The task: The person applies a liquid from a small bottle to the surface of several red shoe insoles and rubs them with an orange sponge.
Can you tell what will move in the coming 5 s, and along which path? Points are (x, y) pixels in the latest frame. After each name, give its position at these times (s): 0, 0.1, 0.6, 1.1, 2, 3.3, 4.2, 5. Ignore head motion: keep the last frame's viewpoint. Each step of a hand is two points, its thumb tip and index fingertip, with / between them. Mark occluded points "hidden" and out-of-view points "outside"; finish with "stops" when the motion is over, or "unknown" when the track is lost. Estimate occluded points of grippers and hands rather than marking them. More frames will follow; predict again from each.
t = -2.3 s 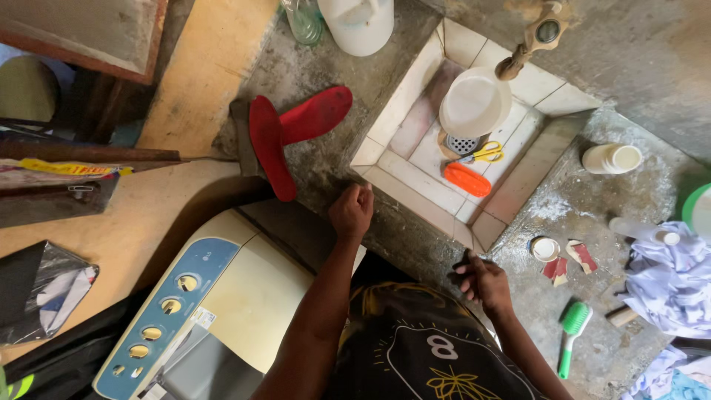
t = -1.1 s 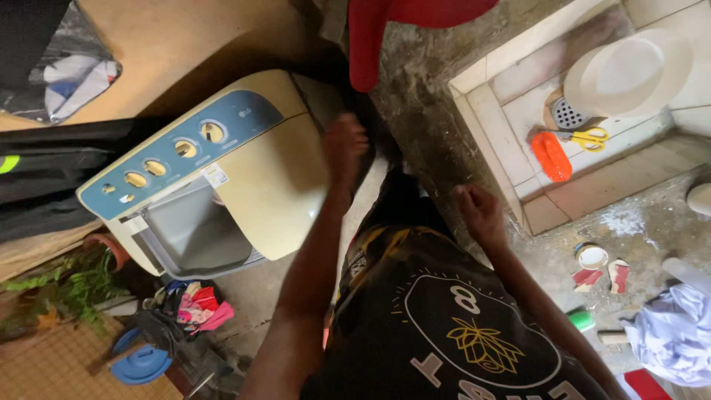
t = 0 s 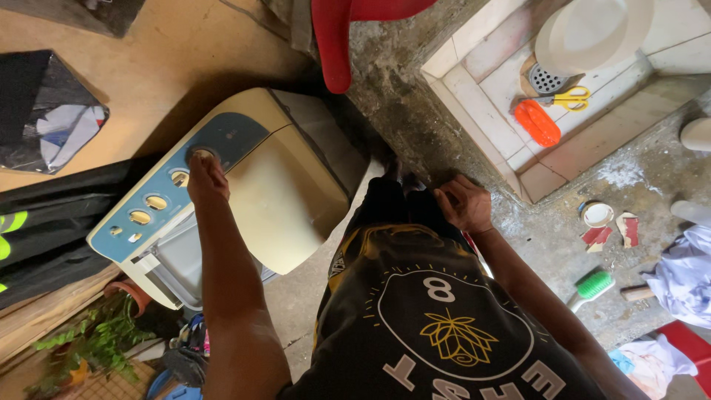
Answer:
red shoe insole: (391, 7) (391, 7) (391, 7) (391, 7) (391, 7) (391, 7) outside (419, 6)
red shoe insole: (332, 42) (332, 42) (332, 42) (332, 42) (332, 42) (338, 4) outside outside
cream washing machine dial: (202, 157) (215, 146) stops
left hand: (194, 153)/(204, 157) (196, 155)/(212, 157) (328, 183)/(300, 158) (325, 182)/(298, 157) (328, 181)/(302, 156) (330, 72)/(324, 70) (426, 41)/(427, 25) outside/(408, 6)
right hand: (436, 190)/(443, 192) (437, 189)/(444, 191) (439, 187)/(446, 190) (440, 186)/(447, 189) (442, 184)/(450, 188) (435, 186)/(441, 187) (446, 195)/(451, 195) (455, 196)/(460, 199)

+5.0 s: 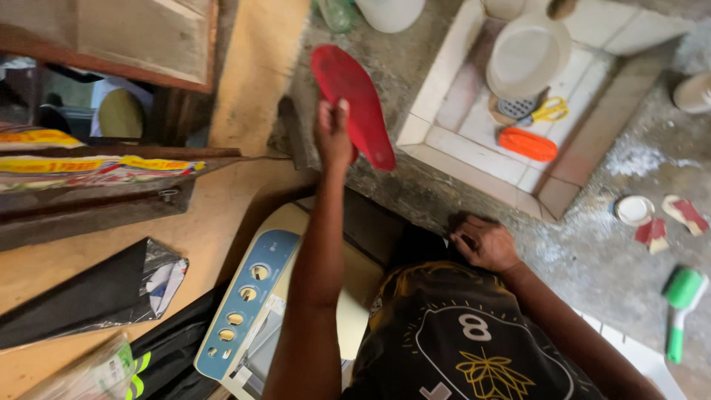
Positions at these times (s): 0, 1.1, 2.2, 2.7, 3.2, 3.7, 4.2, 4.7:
red shoe insole: (354, 106) (411, 126) (407, 129) (400, 137) (400, 137) (400, 137) (400, 137) (409, 149)
left hand: (343, 104)/(343, 114) (392, 114)/(384, 122) (391, 120)/(381, 132) (353, 240)/(320, 228) (349, 245)/(320, 231) (348, 242)/(321, 226) (345, 224)/(320, 218) (408, 159)/(390, 159)
right hand: (454, 237)/(461, 237) (456, 210)/(460, 205) (453, 216)/(458, 212) (445, 217)/(450, 215) (441, 216)/(447, 215) (442, 218)/(447, 216) (448, 225)/(454, 220) (624, 258)/(623, 256)

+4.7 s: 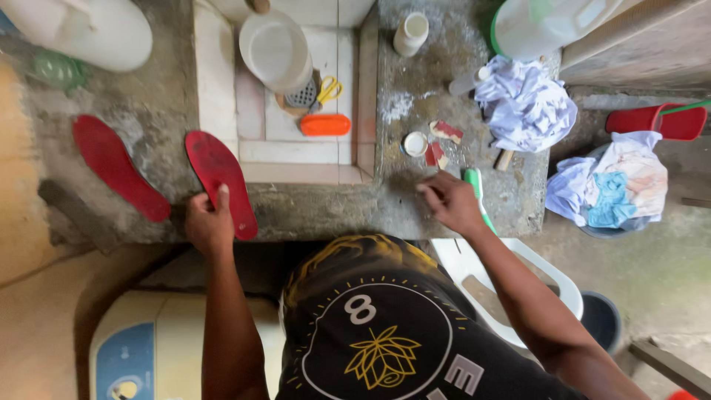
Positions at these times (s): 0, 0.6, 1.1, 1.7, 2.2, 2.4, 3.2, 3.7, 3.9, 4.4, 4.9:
red shoe insole: (220, 180) (259, 200) (279, 202) (279, 202) (279, 202) (279, 202) (273, 200) (266, 194) (287, 182) stops
orange scrub brush: (324, 124) (324, 124) (324, 124) (324, 124) (324, 126) (316, 136) (282, 110) (326, 191) (245, 168) (244, 162) (266, 180)
left hand: (224, 190)/(208, 198) (262, 212)/(261, 212) (214, 198)/(210, 202) (211, 193)/(212, 201) (207, 192)/(211, 192) (207, 197)/(209, 197) (211, 196)/(214, 210) (219, 197)/(211, 204) (222, 191)/(213, 198) (222, 194)/(215, 200) (228, 191)/(221, 196)
right hand: (423, 189)/(424, 188) (436, 203)/(434, 199) (430, 199)/(434, 199) (399, 192)/(398, 188) (326, 134)/(318, 118) (306, 133)/(302, 125) (261, 128)/(270, 110) (302, 201)/(300, 184) (235, 186)/(244, 170) (226, 175)/(236, 163) (255, 192)/(255, 176)

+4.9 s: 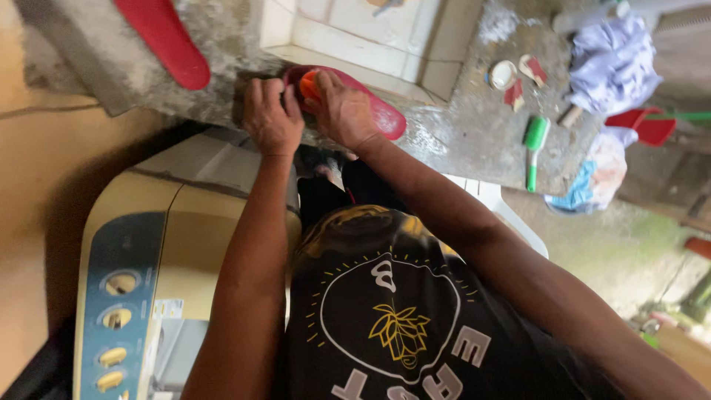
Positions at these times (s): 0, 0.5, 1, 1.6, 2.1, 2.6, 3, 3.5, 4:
red shoe insole: (358, 98) (345, 98) (343, 108) (345, 111) (347, 113) (347, 108) (337, 108) stops
orange scrub brush: (312, 86) (311, 101) (358, 138) (413, 106) (382, 51) outside (380, 111) (364, 118) (362, 93)
right hand: (312, 100)/(318, 81) (321, 124)/(317, 97) (367, 156)/(361, 126) (401, 114)/(411, 97) unknown

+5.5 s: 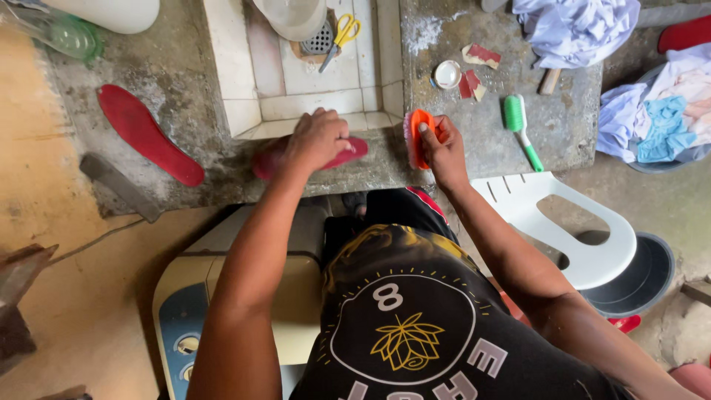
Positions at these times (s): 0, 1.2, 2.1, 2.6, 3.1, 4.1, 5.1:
red shoe insole: (309, 156) (277, 160) (266, 160) (281, 160) (278, 160) (284, 161) (281, 150)
orange scrub brush: (420, 138) hidden (283, 152) (328, 139) (314, 143) (320, 128) (270, 154)
left hand: (349, 145)/(340, 138) (237, 171)/(213, 173) (241, 169)/(218, 173) (243, 169)/(222, 174) stops
right hand: (423, 124)/(423, 128) (226, 6)/outside (289, 163)/(288, 145) (322, 152)/(320, 136) (316, 158)/(315, 139) (316, 142)/(316, 129) (287, 172)/(279, 149)

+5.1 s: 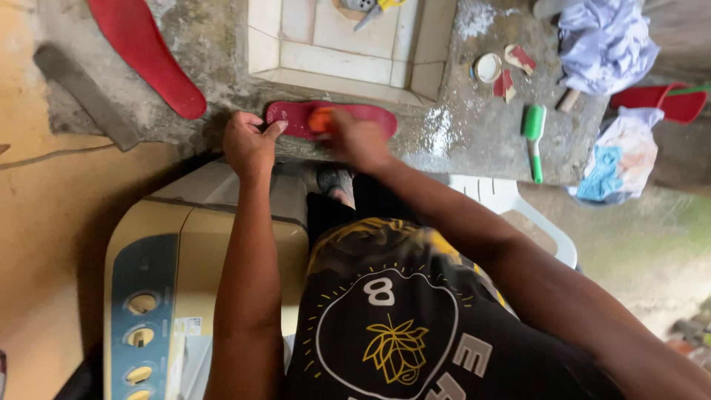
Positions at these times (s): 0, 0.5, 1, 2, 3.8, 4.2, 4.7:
red shoe insole: (331, 119) (333, 131) (320, 125) (333, 125) (327, 109) (320, 106) (329, 106)
orange scrub brush: (322, 120) outside outside (439, 129) outside (362, 86) (392, 96)
left hand: (285, 125)/(260, 125) (274, 122)/(260, 126) (262, 117)/(246, 124) (380, 137)/(377, 108) (275, 105)/(253, 103) stops
right hand: (335, 144)/(334, 117) outside outside (450, 117)/(449, 123) outside (357, 103)/(364, 85) (377, 108)/(386, 95)

